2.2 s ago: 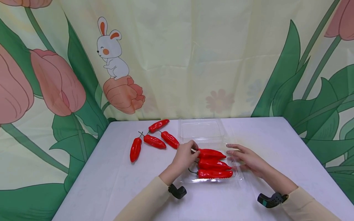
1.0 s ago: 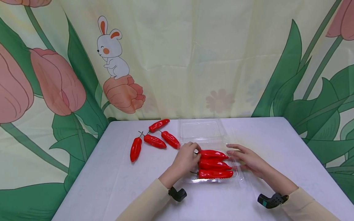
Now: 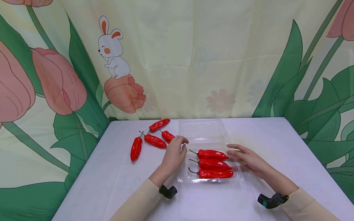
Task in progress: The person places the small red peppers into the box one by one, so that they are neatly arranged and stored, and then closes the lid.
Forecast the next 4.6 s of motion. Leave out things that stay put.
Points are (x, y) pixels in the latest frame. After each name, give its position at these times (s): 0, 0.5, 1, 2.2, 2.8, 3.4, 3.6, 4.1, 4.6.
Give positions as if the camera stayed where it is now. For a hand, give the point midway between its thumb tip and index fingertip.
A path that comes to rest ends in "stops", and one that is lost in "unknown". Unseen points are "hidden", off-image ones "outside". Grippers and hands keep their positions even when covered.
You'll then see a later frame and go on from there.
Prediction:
small red pepper: (155, 141) (155, 141) (153, 141) (149, 144) (151, 144) (152, 144) (152, 144) (150, 144) (152, 148)
left hand: (189, 146) (180, 142) (171, 142) (153, 147) (153, 146) (152, 145) (153, 144) (153, 141) (152, 140)

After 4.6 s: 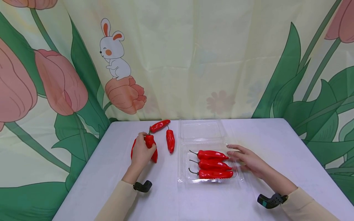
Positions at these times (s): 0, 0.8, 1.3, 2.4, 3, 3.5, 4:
small red pepper: (152, 148) (158, 151) (163, 146) (175, 147) (183, 149) (192, 153) (199, 159)
left hand: (152, 140) (153, 140) (153, 141) (166, 141) (173, 148) (181, 152) (188, 156)

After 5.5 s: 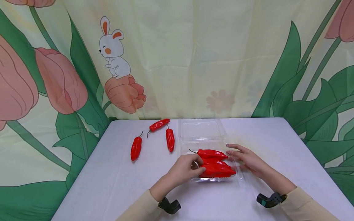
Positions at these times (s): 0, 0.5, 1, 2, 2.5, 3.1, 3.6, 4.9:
left hand: (206, 169) (207, 168) (208, 170) (205, 166) (200, 161) (191, 154) (184, 151) (175, 144)

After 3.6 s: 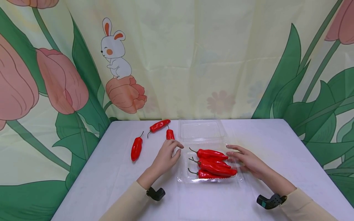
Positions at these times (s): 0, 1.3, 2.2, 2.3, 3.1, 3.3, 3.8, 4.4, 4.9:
small red pepper: (170, 136) (171, 139) (170, 143) (170, 143) (169, 141) (168, 141) (167, 141) (168, 137) (171, 136)
left hand: (184, 151) (175, 145) (172, 145) (171, 144) (169, 145) (168, 146) (167, 147) (168, 142) (171, 141)

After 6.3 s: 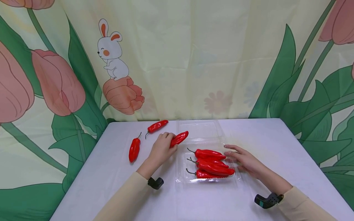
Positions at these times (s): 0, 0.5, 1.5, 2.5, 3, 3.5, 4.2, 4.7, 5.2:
small red pepper: (178, 139) (181, 139) (191, 144) (206, 149) (212, 155) stops
left hand: (178, 143) (181, 144) (191, 147) (205, 152) (206, 157) (204, 156) (196, 153) (191, 154) (184, 153)

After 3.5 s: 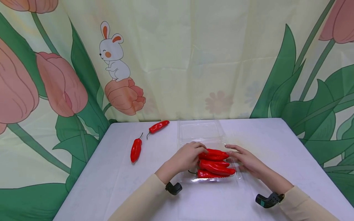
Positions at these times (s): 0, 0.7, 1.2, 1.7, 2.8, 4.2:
left hand: (205, 156) (197, 153) (192, 153) (185, 153) (163, 155) (139, 148)

